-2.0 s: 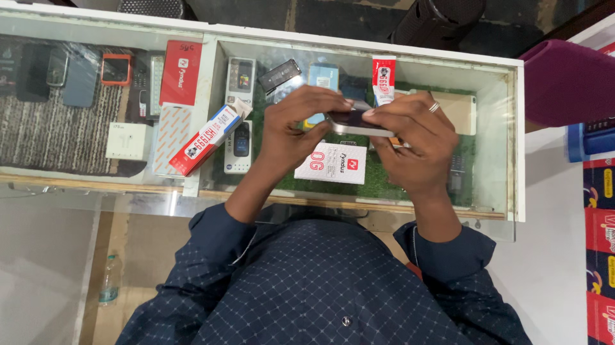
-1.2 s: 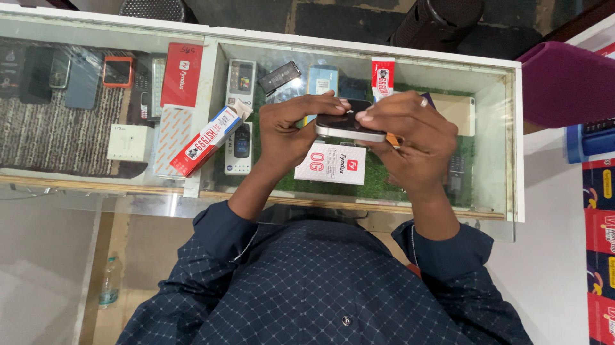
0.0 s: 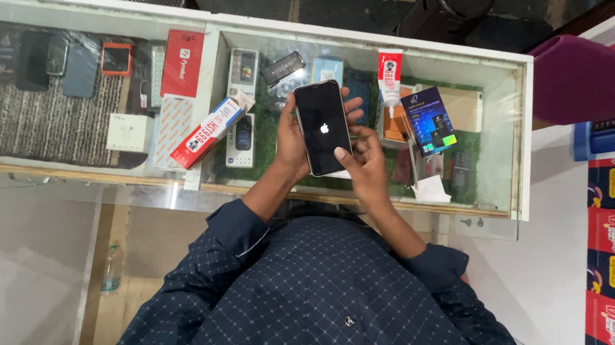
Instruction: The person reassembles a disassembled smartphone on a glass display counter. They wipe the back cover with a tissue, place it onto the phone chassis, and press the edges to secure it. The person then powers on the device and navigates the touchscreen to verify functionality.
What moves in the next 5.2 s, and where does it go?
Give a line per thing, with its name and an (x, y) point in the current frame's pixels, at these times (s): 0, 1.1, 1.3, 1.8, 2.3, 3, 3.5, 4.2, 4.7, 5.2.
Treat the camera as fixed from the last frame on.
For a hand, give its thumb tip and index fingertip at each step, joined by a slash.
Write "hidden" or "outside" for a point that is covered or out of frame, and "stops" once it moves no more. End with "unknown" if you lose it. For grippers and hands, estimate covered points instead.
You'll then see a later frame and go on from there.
silver-edged smartphone: (323, 127) (331, 149) (331, 149) (333, 150) (336, 146) (338, 141) stops
left hand: (289, 93)/(345, 89) (325, 150)/(317, 152) (326, 150)/(314, 154) (328, 151)/(313, 151) (333, 150)/(318, 149) (322, 184)/(319, 154) (322, 178)/(317, 148) stops
right hand: (337, 149)/(347, 129) (340, 153)/(343, 143) (339, 153)/(344, 143) (340, 155)/(348, 149) (341, 150)/(351, 137) (334, 183)/(344, 151) (337, 177)/(348, 148) (341, 175)/(356, 148) stops

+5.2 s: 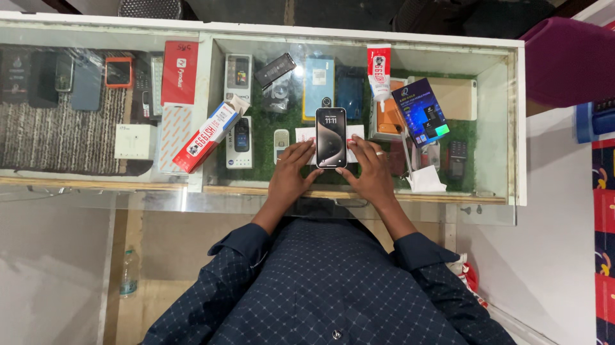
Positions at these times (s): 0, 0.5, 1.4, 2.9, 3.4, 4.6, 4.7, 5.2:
right hand: (338, 170)/(350, 143) (331, 190)/(334, 161) (343, 162)/(358, 139) (340, 166)/(348, 146) (317, 156)/(326, 129) (325, 157)/(338, 134) (324, 159)/(338, 135) (330, 159)/(340, 141)

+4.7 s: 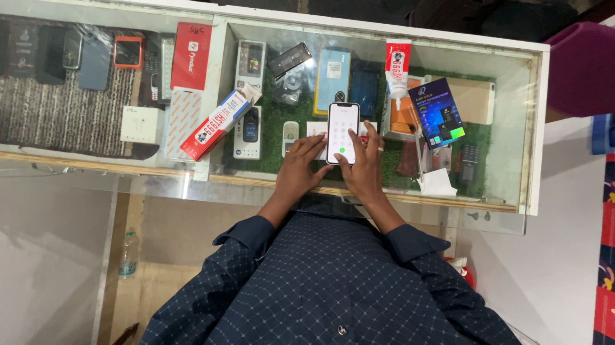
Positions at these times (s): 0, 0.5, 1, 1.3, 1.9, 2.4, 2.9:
right hand: (334, 155)/(349, 131) (340, 155)/(350, 137) (341, 158)/(348, 143) (358, 151)/(360, 136) (352, 167)/(349, 151) stops

